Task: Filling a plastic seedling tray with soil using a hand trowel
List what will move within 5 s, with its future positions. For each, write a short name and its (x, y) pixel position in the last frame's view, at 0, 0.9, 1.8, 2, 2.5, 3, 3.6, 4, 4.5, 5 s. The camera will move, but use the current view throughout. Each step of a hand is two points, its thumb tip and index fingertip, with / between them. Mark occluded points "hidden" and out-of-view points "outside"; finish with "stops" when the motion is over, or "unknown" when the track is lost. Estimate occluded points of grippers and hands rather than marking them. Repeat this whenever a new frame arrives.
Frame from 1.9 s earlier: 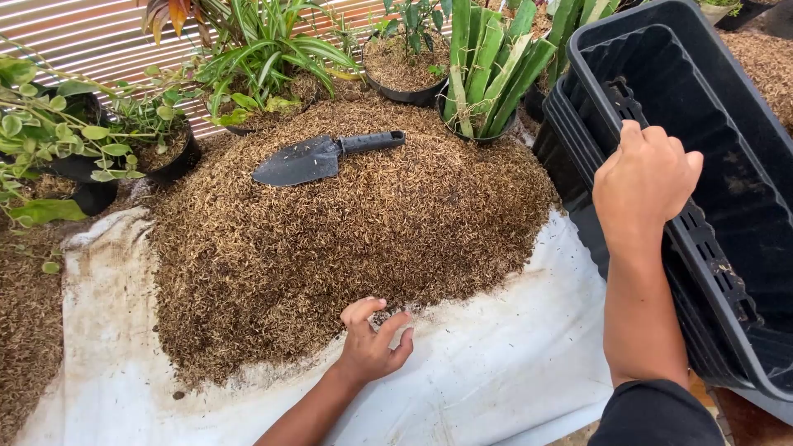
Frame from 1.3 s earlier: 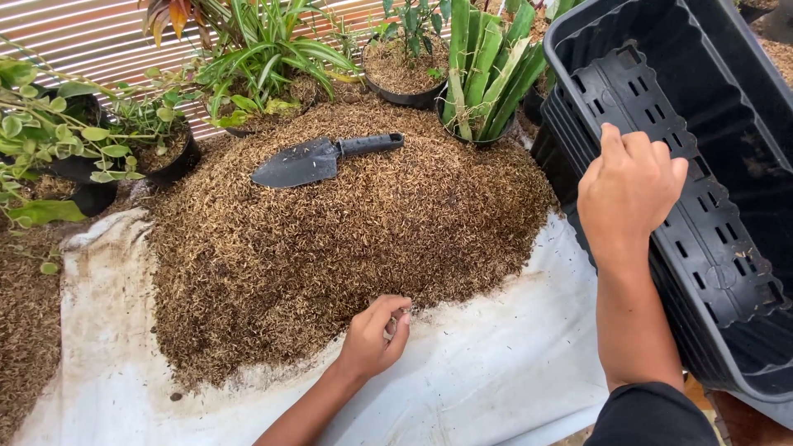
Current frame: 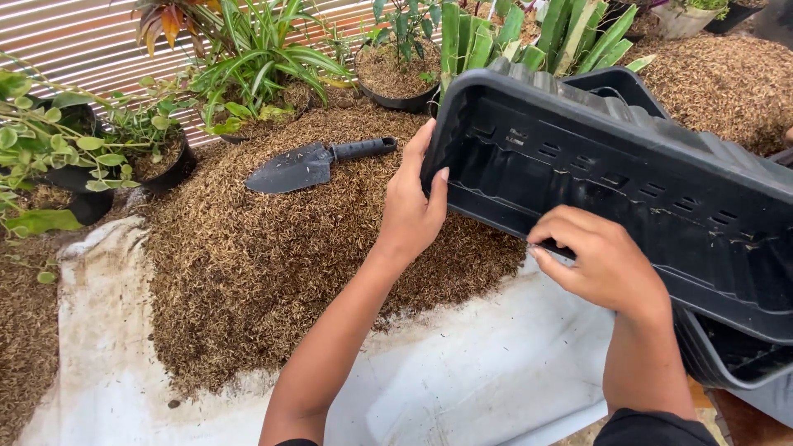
black rectangular plastic seedling tray: (626, 198) (594, 180) (373, 336) (394, 377) (387, 386) (377, 370) (370, 339) (370, 340) (372, 338) (375, 336)
dark hand trowel with black handle: (318, 162) (318, 162) (318, 162) (318, 162) (318, 162) (318, 162) (318, 162) (318, 162) (311, 165) (397, 102)
left hand: (439, 175)/(430, 123) (388, 209)/(375, 186) (159, 411)/(150, 380) (183, 443)/(173, 386) (197, 430)/(172, 395) (196, 427)/(177, 383) (193, 377)/(169, 340) (185, 375)/(167, 340) (193, 373)/(181, 340) (194, 370)/(183, 339)
right hand: (543, 253)/(536, 241) (753, 190)/(763, 185) (551, 218)/(567, 185) (549, 261)/(552, 253) (514, 301)/(514, 265) (517, 303)/(501, 271) (507, 276)/(497, 246) (451, 205)/(451, 173) (335, 158)/(336, 144) (426, 122)/(423, 98)

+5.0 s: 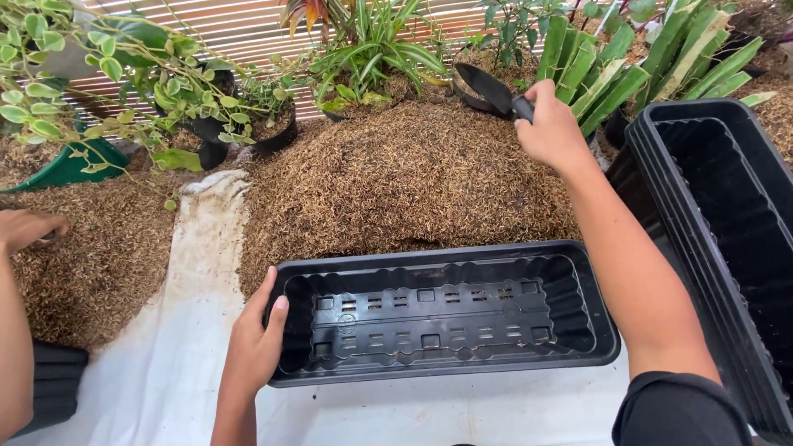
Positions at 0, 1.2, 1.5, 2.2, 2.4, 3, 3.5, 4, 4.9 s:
dark hand trowel with black handle: (504, 99) (604, 187) (581, 182) (504, 174) (485, 176) (495, 181) (504, 182) (500, 196) (356, 305)
left hand: (281, 302)/(273, 275) (272, 283)/(281, 270) (278, 274)/(281, 278) (278, 272)/(281, 276) (279, 273)/(282, 276) (275, 274)/(287, 269) (337, 264)/(350, 258) (340, 267)/(359, 261) (339, 271)/(357, 261)
right hand: (529, 123)/(531, 100) (629, 191)/(635, 190) (595, 190)/(607, 176) (512, 182)/(520, 174) (489, 182)/(497, 173) (509, 186)/(512, 177) (521, 183)/(522, 174) (525, 195)/(528, 191) (374, 302)/(364, 288)

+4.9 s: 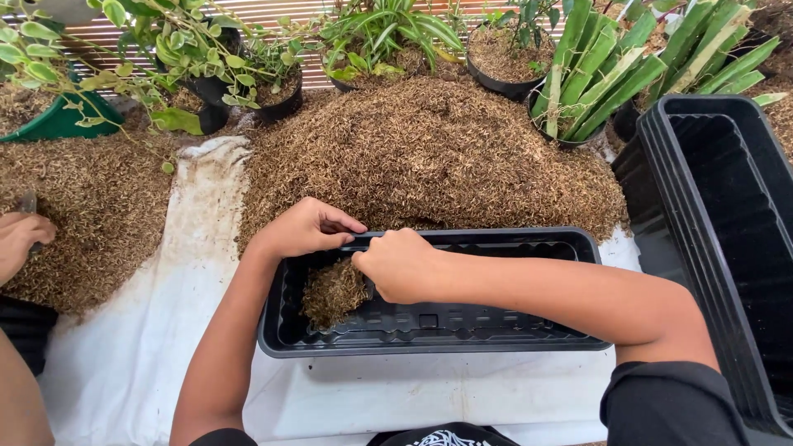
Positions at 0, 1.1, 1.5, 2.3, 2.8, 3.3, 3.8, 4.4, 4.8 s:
dark hand trowel with black handle: (359, 275) (544, 196) (590, 194) (484, 181) (497, 180) (518, 183) (450, 244) (390, 271) (390, 279)
left hand: (344, 240)/(363, 232) (350, 248)/(362, 233) (350, 247)/(362, 233) (350, 242)/(362, 230) (347, 241)/(362, 228) (331, 235)/(362, 232) stops
right hand: (378, 273)/(368, 259) (583, 207)/(577, 199) (619, 202)/(620, 198) (501, 186)/(499, 178) (512, 185)/(511, 178) (539, 187)/(539, 175) (476, 253)/(469, 243) (422, 277)/(415, 272) (424, 286)/(424, 288)

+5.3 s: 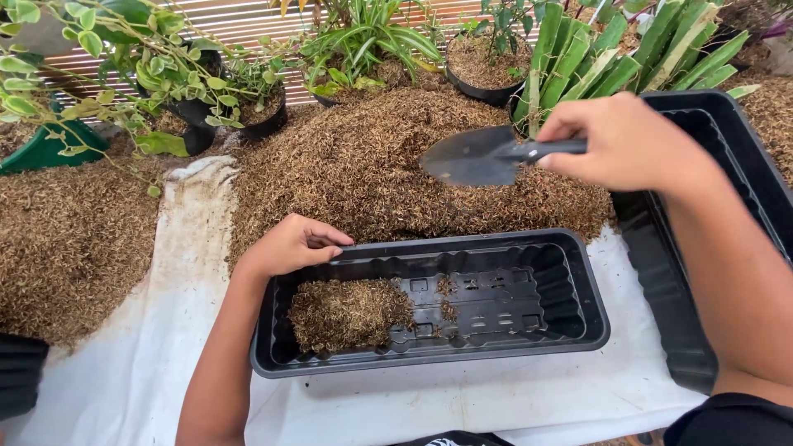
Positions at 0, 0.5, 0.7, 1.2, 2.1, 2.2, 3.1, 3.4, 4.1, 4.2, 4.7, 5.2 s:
dark hand trowel with black handle: (506, 155) (551, 169) (512, 167) (471, 171) (501, 164) (501, 162) (429, 285) (426, 289) (625, 183) (620, 192) (549, 194) (516, 196)
right hand: (555, 159)/(547, 145) (578, 174)/(583, 172) (527, 170)/(532, 165) (485, 176)/(490, 170) (524, 171)/(520, 159) (527, 171)/(523, 158) (459, 292)/(453, 279) (459, 295)/(456, 289) (665, 185)/(672, 191) (655, 192)/(664, 203) (573, 195)/(574, 197) (533, 198)/(529, 194)

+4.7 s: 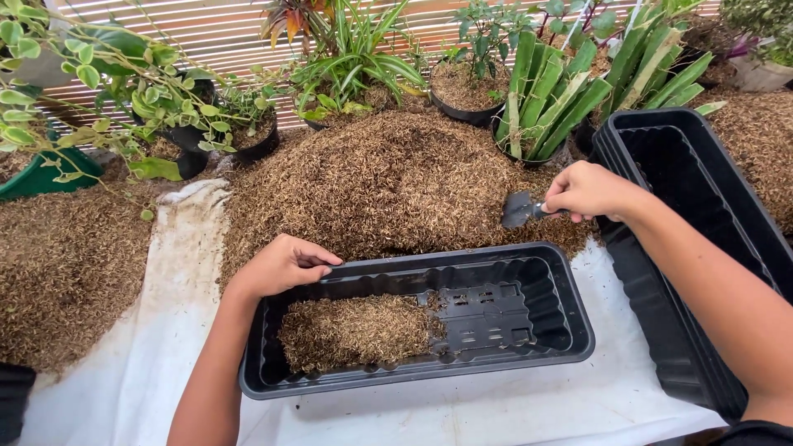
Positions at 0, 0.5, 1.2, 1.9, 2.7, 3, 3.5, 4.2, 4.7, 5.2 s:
dark hand trowel with black handle: (529, 209) (499, 212) (497, 197) (499, 209) (443, 293) (451, 283) (565, 175) (468, 184) (468, 185) (484, 178)
right hand: (551, 210)/(552, 212) (514, 213)/(511, 210) (518, 198)/(514, 194) (524, 211)/(516, 204) (473, 298)/(470, 291) (483, 290)/(479, 280) (593, 179)/(601, 171) (481, 182)/(480, 180) (481, 182)/(477, 183) (506, 176)/(500, 173)

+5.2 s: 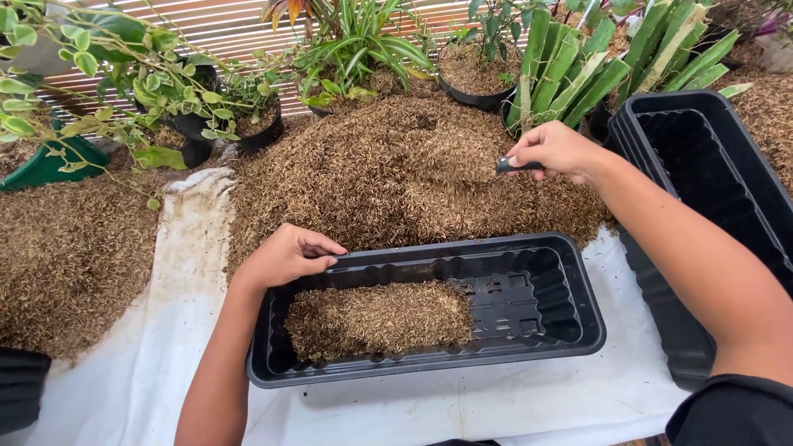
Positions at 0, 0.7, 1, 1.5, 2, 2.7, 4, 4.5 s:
dark hand trowel with black handle: (493, 165) (508, 265) (504, 273) (627, 189) (558, 190) (509, 182) (534, 263) (618, 215)
right hand: (516, 162)/(509, 160) (536, 266)/(527, 262) (539, 281)/(532, 271) (663, 191)/(677, 185) (580, 189)/(582, 187) (518, 176)/(515, 175) (573, 274)/(563, 257) (630, 248)/(636, 227)

